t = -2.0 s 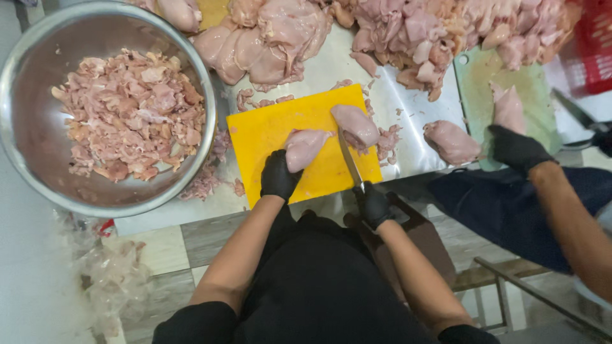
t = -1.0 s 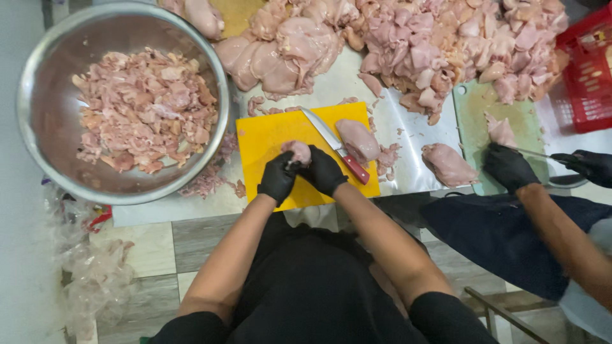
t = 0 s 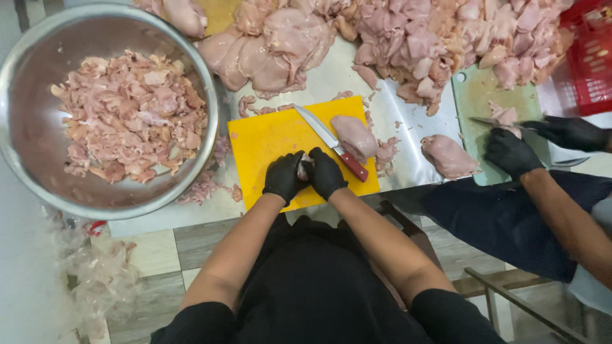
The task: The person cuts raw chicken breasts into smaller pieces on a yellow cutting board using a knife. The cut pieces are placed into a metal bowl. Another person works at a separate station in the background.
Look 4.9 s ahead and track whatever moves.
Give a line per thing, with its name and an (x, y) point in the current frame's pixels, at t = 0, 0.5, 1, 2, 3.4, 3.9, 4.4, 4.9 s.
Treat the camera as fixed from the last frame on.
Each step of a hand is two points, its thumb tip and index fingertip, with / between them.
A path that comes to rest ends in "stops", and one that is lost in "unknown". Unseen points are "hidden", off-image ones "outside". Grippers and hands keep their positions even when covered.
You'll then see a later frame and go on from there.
left hand: (309, 179)/(303, 158) (315, 175)/(312, 160) (313, 175)/(312, 165) (314, 172)/(310, 156) (305, 161)/(310, 150) (311, 157)/(309, 152) (314, 165)/(313, 161) (314, 182)/(317, 169)
right hand: (301, 160)/(308, 155) (310, 166)/(313, 164) (306, 171)/(308, 165) (310, 167)/(311, 158) (328, 177)/(331, 167) (310, 166)/(312, 162) (314, 177)/(314, 167) (315, 177)/(316, 168)

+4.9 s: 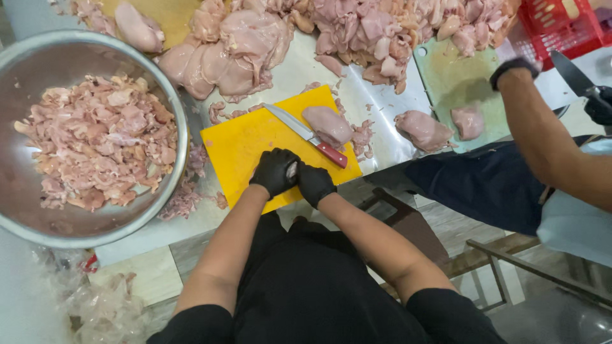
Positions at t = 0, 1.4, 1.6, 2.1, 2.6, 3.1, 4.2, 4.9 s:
red-handled knife: (306, 135) (306, 135) (306, 135) (306, 135) (306, 135) (302, 130) (268, 167) (279, 192)
raw chicken breast: (291, 170) (285, 170) (288, 171) (285, 174) (274, 163) (267, 139) (271, 147) (281, 150)
left hand: (297, 179)/(298, 165) (294, 164)/(291, 153) (296, 166)/(292, 155) (295, 156)/(286, 156) (267, 146)/(264, 137) (277, 146)/(265, 135) (249, 153)/(242, 147) (262, 159)/(257, 155)
right hand: (297, 173)/(297, 164) (290, 176)/(292, 176) (293, 175)/(299, 182) (296, 190)/(301, 192) (375, 138)/(387, 129) (312, 156)/(316, 136) (279, 189)/(288, 182) (283, 206)/(292, 198)

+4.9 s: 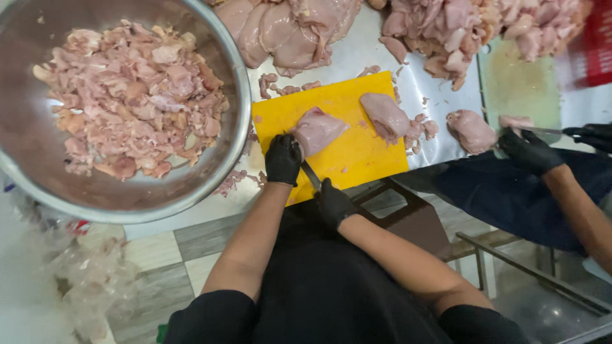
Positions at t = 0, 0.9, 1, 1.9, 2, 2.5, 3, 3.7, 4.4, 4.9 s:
red-handled knife: (312, 176) (334, 153) (334, 153) (315, 161) (318, 165) (302, 132) (303, 138) (311, 153) (319, 144) (327, 157)
left hand: (298, 139)/(293, 134) (306, 129)/(300, 128) (304, 131)/(298, 130) (308, 143)/(300, 140) (309, 142)/(301, 141) (311, 141)/(303, 140) (311, 137)/(303, 138) (299, 169)/(292, 157) (299, 170)/(293, 158) (294, 158)/(302, 146)
right hand: (313, 190)/(321, 182) (348, 188)/(350, 168) (346, 183)/(353, 173) (318, 188)/(331, 173) (320, 193)/(331, 185) (309, 168)/(317, 160) (303, 173)/(315, 164) (316, 185)/(326, 176) (327, 180)/(336, 174) (332, 182)/(343, 174)

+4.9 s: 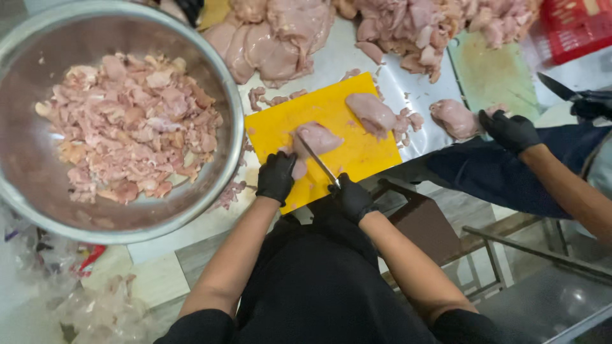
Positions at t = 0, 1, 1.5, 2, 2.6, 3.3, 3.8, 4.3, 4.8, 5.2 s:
red-handled knife: (320, 163) (355, 172) (323, 180) (315, 170) (313, 191) (321, 201) (318, 175) (312, 169) (308, 177) (332, 209)
raw chicken breast: (318, 140) (320, 143) (311, 155) (318, 155) (312, 157) (310, 157) (317, 154) (318, 156) (316, 157) (315, 152)
thin chicken slice: (296, 166) (345, 48) stops
left hand: (289, 169)/(295, 157) (324, 154)/(310, 138) (268, 148)/(262, 146) (299, 149)/(293, 145) (302, 160)/(290, 156) (267, 130)/(259, 133) (304, 154)/(298, 149) (305, 156)/(297, 152) (303, 159)/(295, 155) (301, 165)/(294, 147)
right hand: (328, 187)/(338, 178) (357, 198)/(354, 201) (335, 213)/(334, 203) (321, 195)/(325, 192) (317, 210)/(322, 204) (339, 226)/(343, 221) (318, 208)/(323, 203) (313, 192)/(319, 187) (310, 195)/(318, 191) (353, 214)/(351, 204)

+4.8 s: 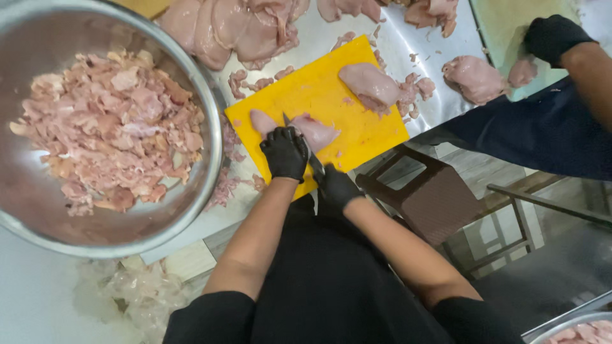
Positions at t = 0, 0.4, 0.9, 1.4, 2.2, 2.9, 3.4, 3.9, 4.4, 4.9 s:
red-handled knife: (310, 155) (338, 187) (312, 148) (324, 147) (323, 166) (326, 157) (293, 120) (331, 177) (348, 168) (380, 153)
bunch of chicken slices: (263, 122) (263, 122) (262, 121) (262, 123) (262, 123) (262, 123) (262, 123) (254, 117) (263, 109) (294, 76)
left hand: (301, 136)/(293, 133) (300, 143)/(290, 124) (269, 130)/(261, 118) (313, 117)/(308, 114) (307, 126)/(304, 124) (295, 130)/(293, 124) (299, 136)/(295, 127) (282, 126)/(275, 116) (272, 106)/(266, 97) (332, 113)/(325, 94)
right hand: (313, 175)/(322, 168) (360, 190)/(358, 179) (322, 180)/(330, 173) (325, 183)/(335, 176) (325, 183)/(329, 175) (334, 188)/(337, 186) (300, 152)/(310, 147) (348, 203)/(348, 190) (361, 189)/(357, 191) (379, 185)/(375, 183)

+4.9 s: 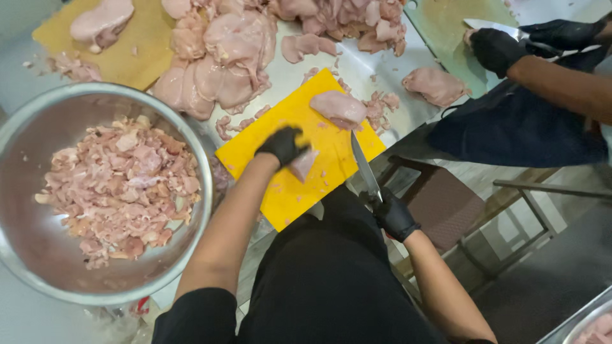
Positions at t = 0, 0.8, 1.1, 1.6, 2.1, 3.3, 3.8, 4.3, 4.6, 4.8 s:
red-handled knife: (366, 170) (344, 172) (339, 178) (347, 173) (342, 172) (319, 165) (326, 199) (352, 210) (354, 191) (337, 192)
raw chicken breast: (303, 163) (303, 163) (307, 172) (299, 155) (304, 158) (317, 165) stops
bunch of chicken slices: (268, 116) (310, 48) stops
left hand: (313, 142)/(305, 127) (284, 131)/(279, 126) (310, 184)/(305, 172) (308, 180)/(309, 181) (312, 169)/(306, 149) (309, 162)/(302, 160) (308, 163)/(300, 161) (300, 176)/(298, 165) (306, 190)/(298, 185) (312, 199)/(305, 197)
right hand: (371, 200)/(368, 199) (351, 200)/(351, 198) (346, 204)/(347, 205) (353, 202)/(352, 202) (347, 195)/(345, 197) (326, 192)/(334, 188) (328, 211)/(331, 195) (372, 234)/(374, 226) (368, 224)/(368, 211) (355, 216)/(353, 210)

